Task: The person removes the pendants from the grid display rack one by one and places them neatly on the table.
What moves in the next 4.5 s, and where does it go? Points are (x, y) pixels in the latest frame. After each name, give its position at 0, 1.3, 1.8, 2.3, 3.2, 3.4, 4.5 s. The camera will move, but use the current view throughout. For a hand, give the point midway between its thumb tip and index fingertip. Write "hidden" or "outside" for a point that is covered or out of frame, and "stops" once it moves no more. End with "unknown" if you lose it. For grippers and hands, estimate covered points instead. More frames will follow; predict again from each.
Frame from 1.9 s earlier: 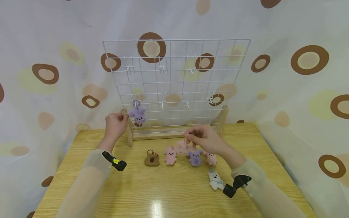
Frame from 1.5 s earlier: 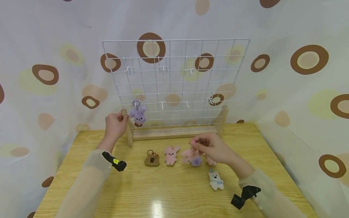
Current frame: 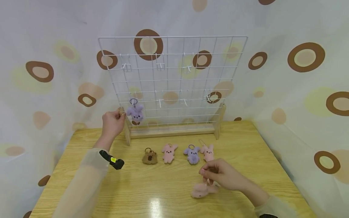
pink plush bunny keychain: (203, 190) (195, 168) (195, 170) (200, 182) (197, 181) stops
right hand: (204, 172) (204, 157) (203, 159) (205, 167) (196, 160) (193, 160) (193, 154)

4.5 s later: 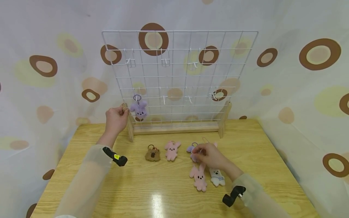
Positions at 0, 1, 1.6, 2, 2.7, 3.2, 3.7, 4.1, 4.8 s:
purple plush bunny keychain: (140, 110) (140, 110) (140, 110) (140, 110) (140, 110) (138, 110) (137, 111) (136, 111) (136, 117)
right hand: (197, 153) (185, 127) (168, 122) (162, 120) (149, 114) (145, 105) (142, 107) stops

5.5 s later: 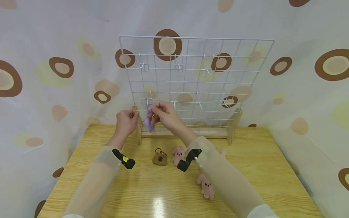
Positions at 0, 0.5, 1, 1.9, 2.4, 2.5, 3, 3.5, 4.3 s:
purple plush bunny keychain: (149, 122) (159, 134) (175, 144) (182, 161) (186, 173) (187, 176) (185, 189) (182, 183) (181, 181)
right hand: (155, 110) (164, 121) (178, 132) (188, 151) (192, 162) (192, 165) (187, 174) (181, 165) (187, 162)

